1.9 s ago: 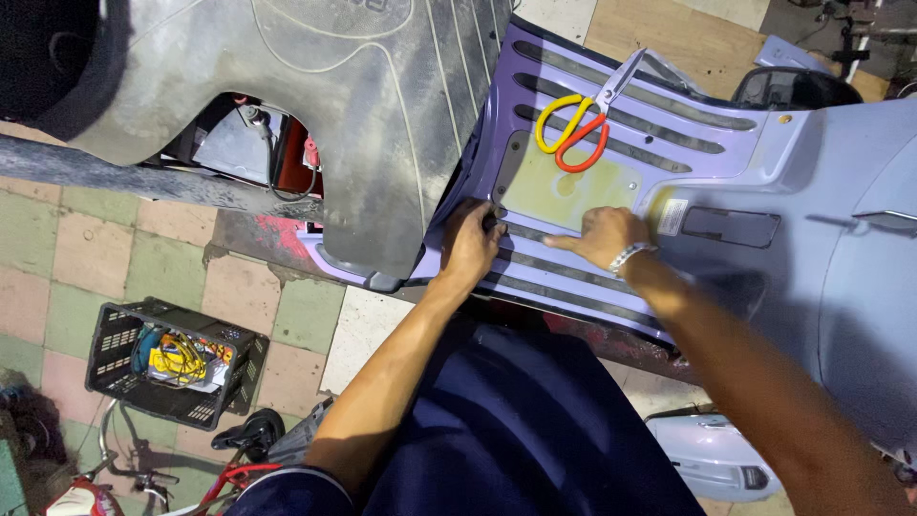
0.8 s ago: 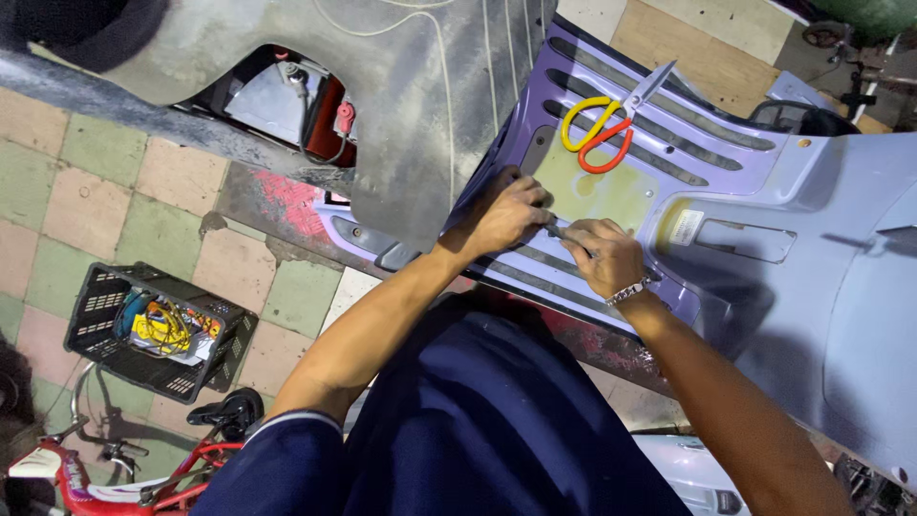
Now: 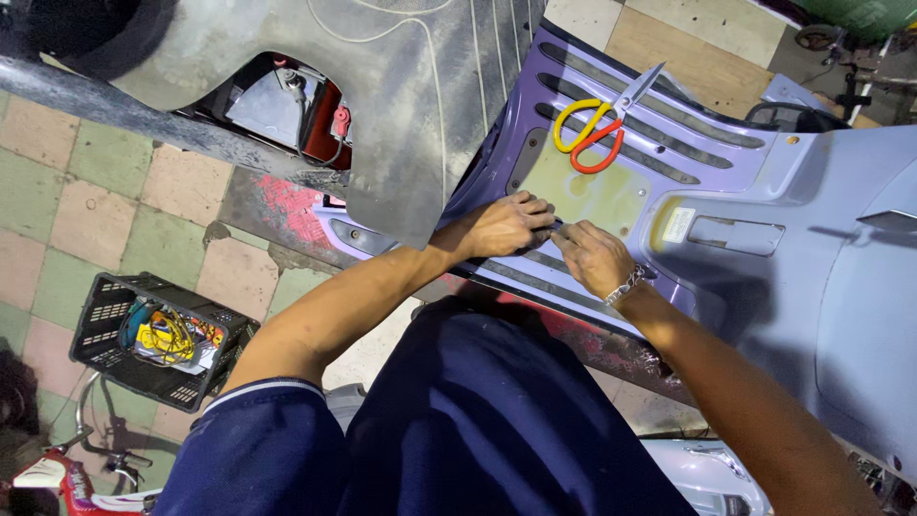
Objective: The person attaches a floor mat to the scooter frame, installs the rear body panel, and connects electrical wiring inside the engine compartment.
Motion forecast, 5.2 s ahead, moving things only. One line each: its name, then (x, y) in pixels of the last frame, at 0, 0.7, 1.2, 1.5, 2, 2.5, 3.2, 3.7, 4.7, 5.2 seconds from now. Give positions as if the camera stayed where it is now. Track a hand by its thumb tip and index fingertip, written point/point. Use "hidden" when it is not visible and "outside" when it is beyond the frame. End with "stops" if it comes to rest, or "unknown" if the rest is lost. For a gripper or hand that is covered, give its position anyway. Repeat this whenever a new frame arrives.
dark rubber trim strip: (576, 241) (573, 242) (564, 239) (564, 235) (562, 241) (588, 246) (590, 240) (596, 236) (596, 241) (565, 236)
left hand: (530, 246)/(546, 236) (525, 266)/(532, 240) (489, 249)/(495, 211) (489, 237)/(485, 215) (491, 225)/(485, 207) (494, 220)/(493, 209) (501, 215)/(482, 231) (502, 211)/(491, 219) (499, 213)/(488, 226) (503, 209)/(477, 240)
right hand: (567, 252)/(555, 234) (554, 260)/(555, 250) (566, 245)/(587, 243) (561, 241)/(592, 231) (556, 251)/(585, 231) (509, 223)/(522, 221) (506, 218)/(528, 215) (512, 219)/(524, 213) (511, 213)/(537, 210) (532, 228)/(559, 218)

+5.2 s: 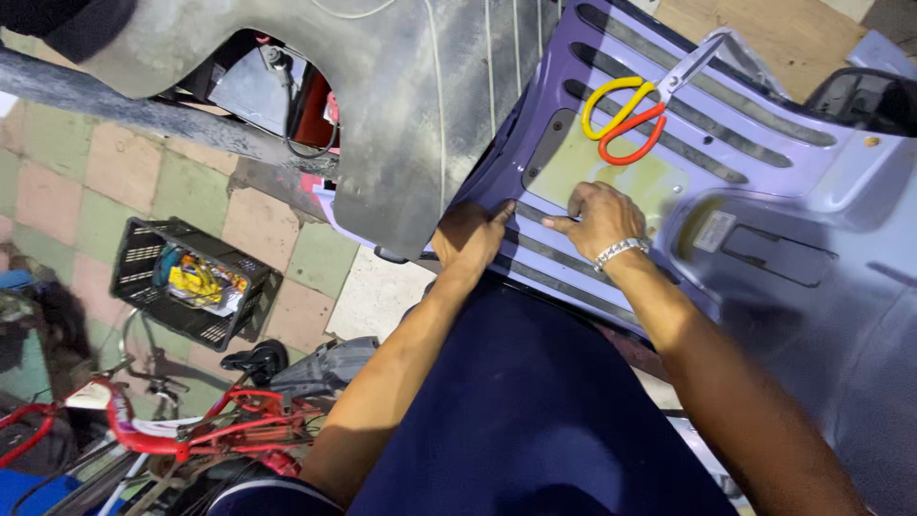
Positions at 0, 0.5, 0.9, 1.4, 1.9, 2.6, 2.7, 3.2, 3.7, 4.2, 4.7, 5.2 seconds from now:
dark rubber trim strip: (580, 236) (600, 248) (582, 242) (568, 248) (570, 248) (571, 248) (577, 248) (583, 239) (585, 232) (586, 240) (576, 241) (571, 247)
left hand: (514, 203)/(485, 232) (503, 200)/(484, 206) (493, 203)/(486, 213) (489, 209)/(479, 212) (497, 208)/(482, 209) (511, 204)/(487, 216) (512, 204)/(488, 215) (515, 204)/(491, 217) (522, 197)/(489, 222) (524, 192)/(504, 206) (488, 225)/(482, 225) (489, 226)/(483, 222)
right hand: (544, 225)/(576, 215) (523, 219)/(522, 203) (519, 218)/(516, 207) (513, 221)/(513, 216) (520, 219)/(514, 210) (528, 226)/(517, 215) (530, 224)/(517, 215) (530, 228)/(528, 213) (526, 213)/(560, 208) (530, 212)/(556, 199) (526, 224)/(522, 203) (520, 227)/(515, 215)

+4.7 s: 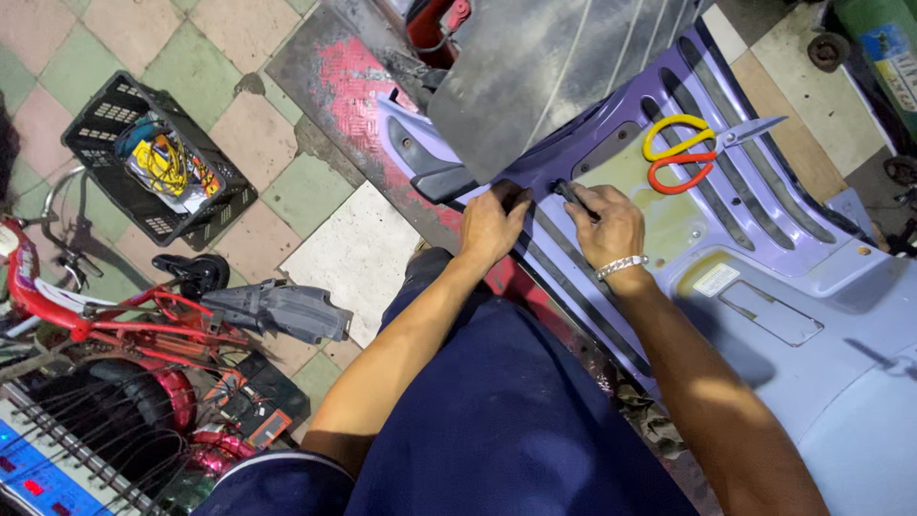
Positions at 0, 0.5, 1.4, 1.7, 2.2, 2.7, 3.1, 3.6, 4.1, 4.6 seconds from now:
scissors with red and yellow handles: (708, 145) (708, 145) (708, 145) (708, 145) (708, 145) (708, 145) (708, 145) (708, 145) (708, 145) (684, 152)
gray rubber floor mat: (552, 57) (552, 57) (552, 57) (552, 57) (552, 57) (552, 57) (552, 57) (552, 57) (552, 57) outside
dark rubber trim strip: (609, 235) (584, 244) (606, 240) (628, 233) (635, 259) (632, 276) (636, 263) (641, 252) (647, 311) (647, 311)
left hand: (531, 194)/(521, 194) (530, 195)/(521, 193) (560, 181)/(524, 187) (563, 183)/(533, 185) (563, 192)/(527, 185) (567, 200)/(524, 187) (569, 203)/(529, 188) (576, 208)/(547, 204) (587, 207)/(556, 195) outside
right hand: (566, 205)/(571, 184) (558, 207)/(559, 194) (569, 210)/(560, 198) (573, 212)/(562, 196) (581, 224)/(578, 209) (578, 232)/(599, 232) (571, 212)/(603, 227) (576, 219)/(601, 228) (597, 200)/(623, 206) (663, 147)/(722, 160)

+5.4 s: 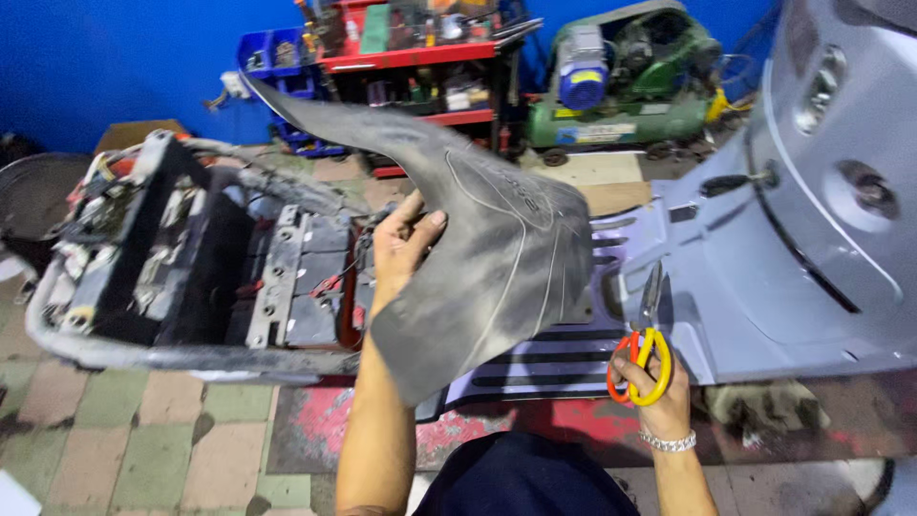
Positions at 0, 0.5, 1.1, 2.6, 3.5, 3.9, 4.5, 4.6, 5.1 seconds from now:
scissors with red and yellow handles: (645, 340) (688, 436) (669, 426) (577, 414) (563, 310) stops
gray rubber floor mat: (480, 236) (538, 328) (512, 281) (554, 307) (548, 272) stops
left hand: (441, 221)/(441, 185) (500, 326)/(499, 311) (541, 216)/(562, 210) (524, 270)/(503, 241) (477, 500)/(454, 462) outside outside outside (2, 464)/(14, 459)
right hand: (620, 365)/(630, 338) (658, 450)/(670, 434) (642, 452)/(665, 420) (570, 435)/(593, 395) (485, 480)/(480, 438) outside outside outside (48, 428)/(63, 414)

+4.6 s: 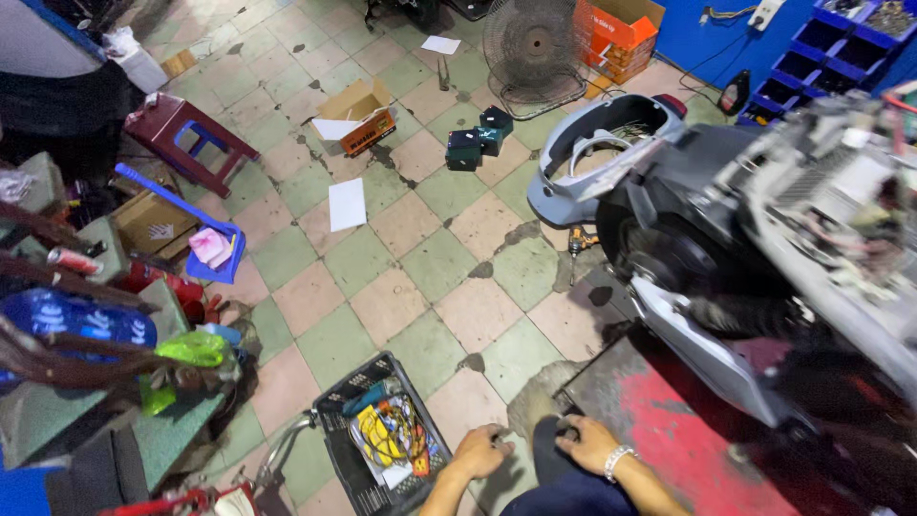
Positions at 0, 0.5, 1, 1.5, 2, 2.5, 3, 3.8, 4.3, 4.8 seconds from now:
left hand: (513, 445)/(504, 431) (483, 233)/(481, 232) (533, 124)/(535, 127) (616, 65)/(616, 72) (889, 75)/(881, 84) outside outside outside outside outside
right hand: (559, 442)/(561, 426) (517, 232)/(523, 227) (578, 112)/(590, 118) (707, 67)/(716, 74) outside outside outside outside outside outside

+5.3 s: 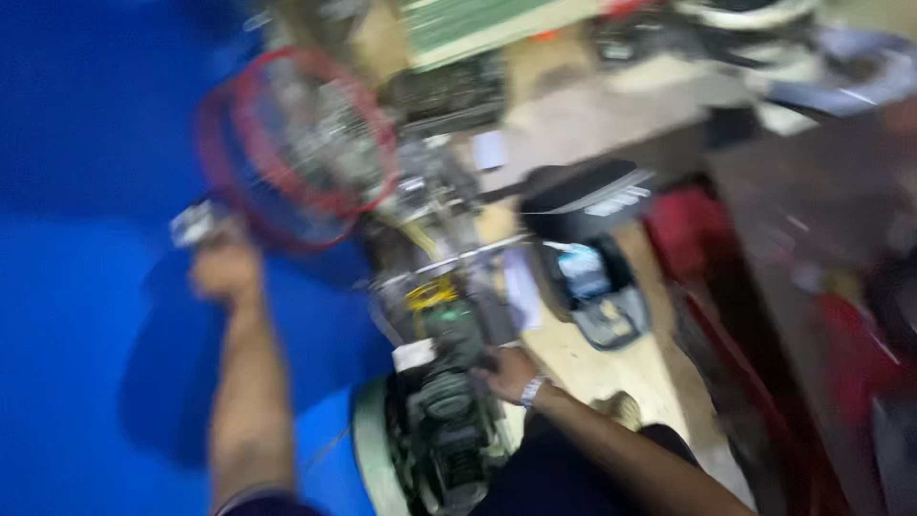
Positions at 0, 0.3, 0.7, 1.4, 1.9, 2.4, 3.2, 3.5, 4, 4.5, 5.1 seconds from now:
left hand: (238, 239)/(225, 253) (413, 281)/(395, 279) (774, 486)/(763, 471) outside unknown
right hand: (474, 372)/(481, 360) (607, 376)/(607, 371) (776, 515)/(765, 510) outside outside (753, 459)/(745, 441) (424, 366)/(425, 349) (379, 361)/(385, 348) (340, 375)/(344, 367) stops

